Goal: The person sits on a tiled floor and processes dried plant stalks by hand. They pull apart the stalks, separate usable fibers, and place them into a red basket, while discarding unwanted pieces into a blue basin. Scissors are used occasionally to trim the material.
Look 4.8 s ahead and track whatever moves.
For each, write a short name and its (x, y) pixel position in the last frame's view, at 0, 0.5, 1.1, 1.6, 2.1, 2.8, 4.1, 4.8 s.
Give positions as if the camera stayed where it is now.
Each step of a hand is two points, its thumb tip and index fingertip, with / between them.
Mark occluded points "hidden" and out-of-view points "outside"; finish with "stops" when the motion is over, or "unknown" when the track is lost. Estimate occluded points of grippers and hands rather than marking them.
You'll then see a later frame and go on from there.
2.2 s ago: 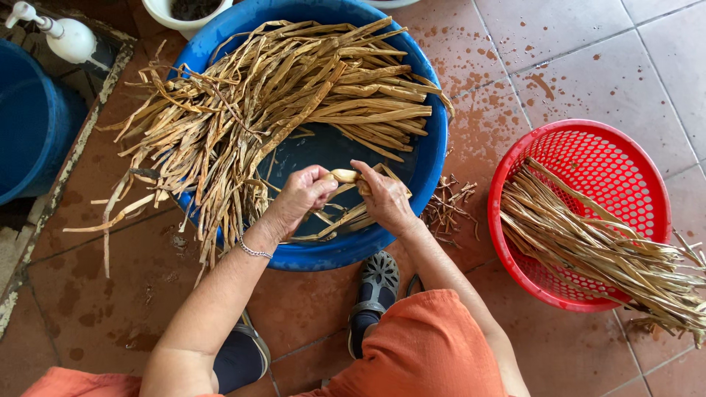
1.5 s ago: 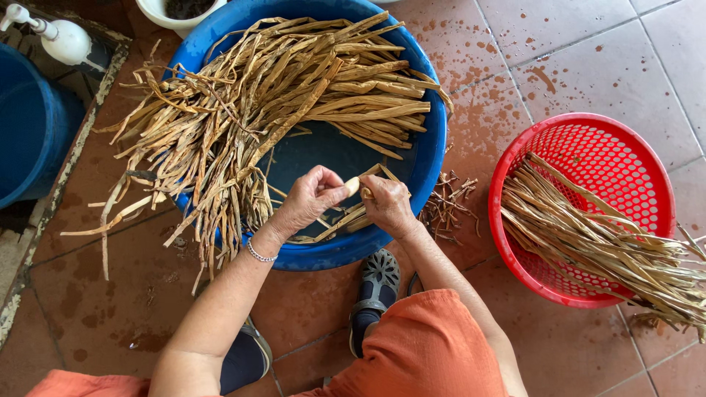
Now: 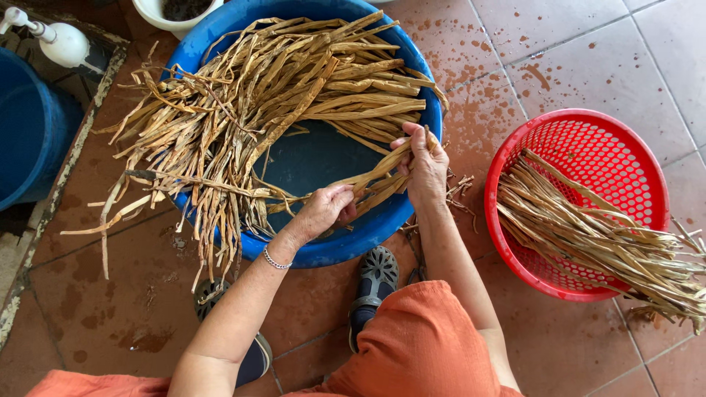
bundle of dried plant stalks: (370, 190) (372, 183) (376, 181) (386, 175) (372, 165) (346, 210) (386, 188) (360, 208)
left hand: (353, 190)/(359, 199) (375, 171)/(378, 177) (381, 189)/(379, 201) (344, 230)/(338, 235) (332, 219)/(328, 169) (312, 137)/(305, 121) (405, 162)/(395, 169) (325, 163)/(328, 157)
right hand: (423, 132)/(408, 135) (400, 131)/(381, 138) (428, 111)/(419, 122) (518, 100)/(504, 108) (430, 107)/(427, 104) (334, 183)/(325, 182) (424, 129)/(413, 137) (377, 170)/(368, 150)

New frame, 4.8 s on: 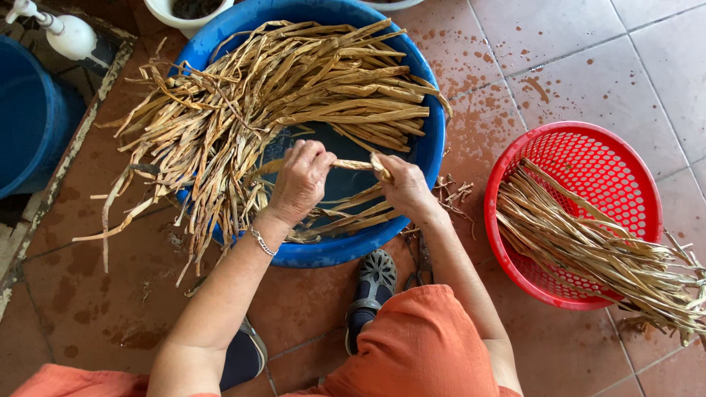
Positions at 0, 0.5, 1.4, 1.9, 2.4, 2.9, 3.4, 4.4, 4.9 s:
bundle of dried plant stalks: (362, 210) (362, 213) (360, 213) (359, 217) (368, 210) (374, 201) (374, 197) (397, 175) (416, 164)
left hand: (330, 164)/(333, 158) (341, 193)/(342, 198) (348, 186)/(347, 187) (360, 192)/(359, 182) (339, 166)/(339, 161) (350, 197)/(350, 190) (381, 178)/(376, 185) (354, 226)/(346, 233) (287, 209)/(287, 209)
right hand: (379, 173)/(372, 153) (376, 173)/(374, 170) (367, 180)/(369, 181) (365, 192)/(365, 184) (400, 150)/(398, 139) (414, 144)/(404, 147) (402, 147)/(394, 149) (508, 111)/(502, 110) (555, 121)/(549, 119)

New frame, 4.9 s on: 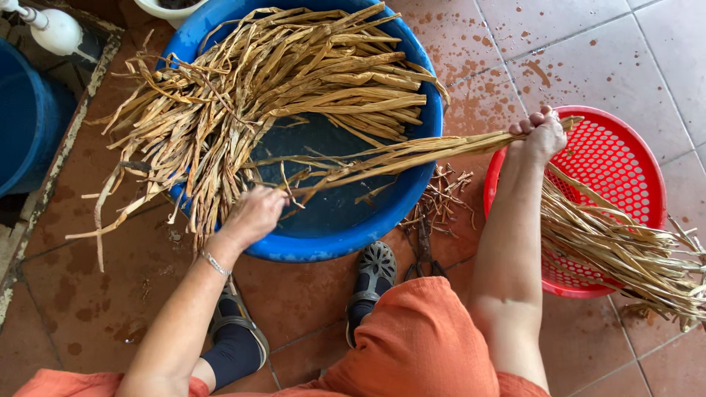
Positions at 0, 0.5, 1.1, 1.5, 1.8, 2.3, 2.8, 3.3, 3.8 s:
bundle of dried plant stalks: (414, 154) (355, 205) (360, 205) (362, 205) (362, 202) (368, 189) (380, 191) (362, 197) (361, 206)
left hand: (284, 204)/(284, 203) (313, 201)/(319, 178) (344, 127)/(348, 112) (314, 180)/(317, 172) (325, 169)/(320, 180) (358, 173)/(354, 158) (383, 161)/(382, 154) (332, 160)/(338, 153) (343, 178)/(343, 184)
right hand: (556, 107)/(551, 105) (341, 164)/(342, 158) (366, 146)/(367, 145) (379, 150)/(374, 149) (384, 144)/(378, 144) (375, 142)/(371, 138) (401, 134)/(394, 133) (377, 155)/(374, 137) (373, 162)/(373, 159)

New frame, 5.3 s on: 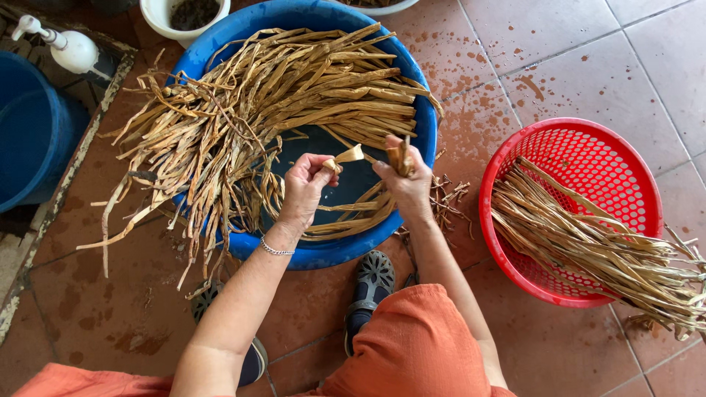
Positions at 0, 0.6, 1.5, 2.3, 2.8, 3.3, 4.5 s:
bundle of dried plant stalks: (362, 215) (372, 197) (412, 175) (439, 159) (314, 197) (348, 213) (460, 113)
left hand: (334, 166)/(335, 164) (362, 189)/(361, 180) (384, 204)/(378, 212) (340, 215)/(331, 159) (253, 196)/(251, 171) (295, 224)/(296, 198) (330, 184)/(321, 178)
right hand: (375, 165)/(384, 146) (405, 147)/(394, 140) (519, 113)/(511, 110) (581, 96)/(566, 101) (327, 199)/(330, 186) (352, 183)/(349, 179) outside

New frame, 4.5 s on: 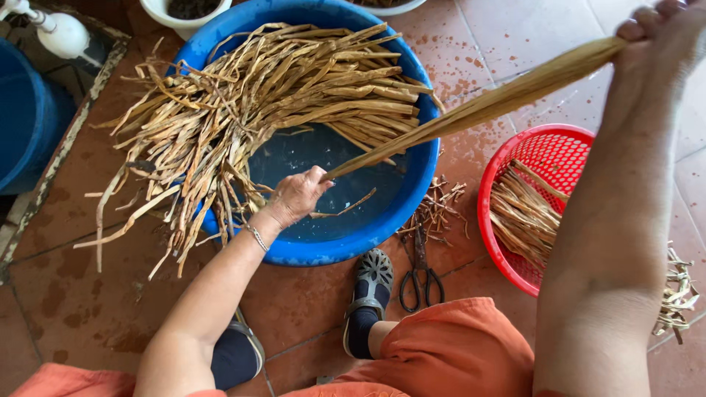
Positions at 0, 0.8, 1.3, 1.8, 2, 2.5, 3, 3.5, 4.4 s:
bundle of dried plant stalks: (463, 116) (378, 83) (299, 58) (317, 169) (312, 177) (295, 207) (285, 212) (290, 213) (300, 214)
left hand: (332, 181)/(322, 175) (395, 84)/(399, 90) outside/(215, 13) (337, 196)/(340, 196) (373, 176)/(371, 142) (385, 187)/(383, 189) (364, 178)/(365, 177) (375, 193)/(371, 172) (393, 215)/(395, 197)
right hand: outside (433, 23)/(422, 3) (405, 117)/(406, 102) (410, 161)/(407, 148) (408, 170)/(403, 157) (442, 242)/(450, 235) (410, 286)/(419, 276) (404, 284)/(425, 265) (398, 273)/(423, 244)

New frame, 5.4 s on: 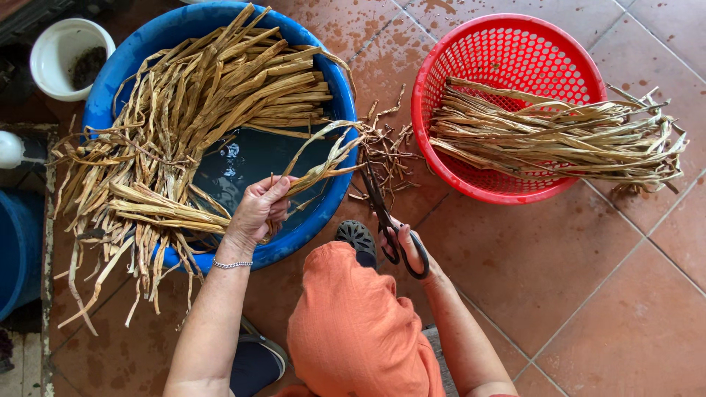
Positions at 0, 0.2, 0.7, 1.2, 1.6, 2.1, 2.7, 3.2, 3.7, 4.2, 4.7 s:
bundle of dried plant stalks: (232, 221) (237, 221) (238, 223) (233, 221) (229, 219) (233, 219) (336, 173) (509, 116) (563, 139) (558, 137) (511, 128)
black metal scissors: (385, 218) (386, 212) (388, 209) (399, 210) (400, 228) (395, 227) stops
left hand: (285, 181)/(296, 183) (283, 188)/(294, 196) (285, 189)/(294, 200) (273, 181)/(286, 186) (268, 170)/(275, 189) (277, 168)/(286, 176) (384, 182)/(387, 149) (285, 194)/(274, 167) (284, 201)/(273, 176) (274, 176)/(266, 154) (282, 159)/(276, 149)
right hand: (406, 225)/(377, 215) (406, 220)/(376, 207) (393, 221)/(380, 207) (400, 225)/(393, 216) (396, 241)/(401, 220) (397, 247)/(402, 220) (358, 180)/(355, 163) (624, 108)/(601, 109) (662, 132)/(649, 132) (658, 132)/(649, 142) (373, 151)/(377, 149)

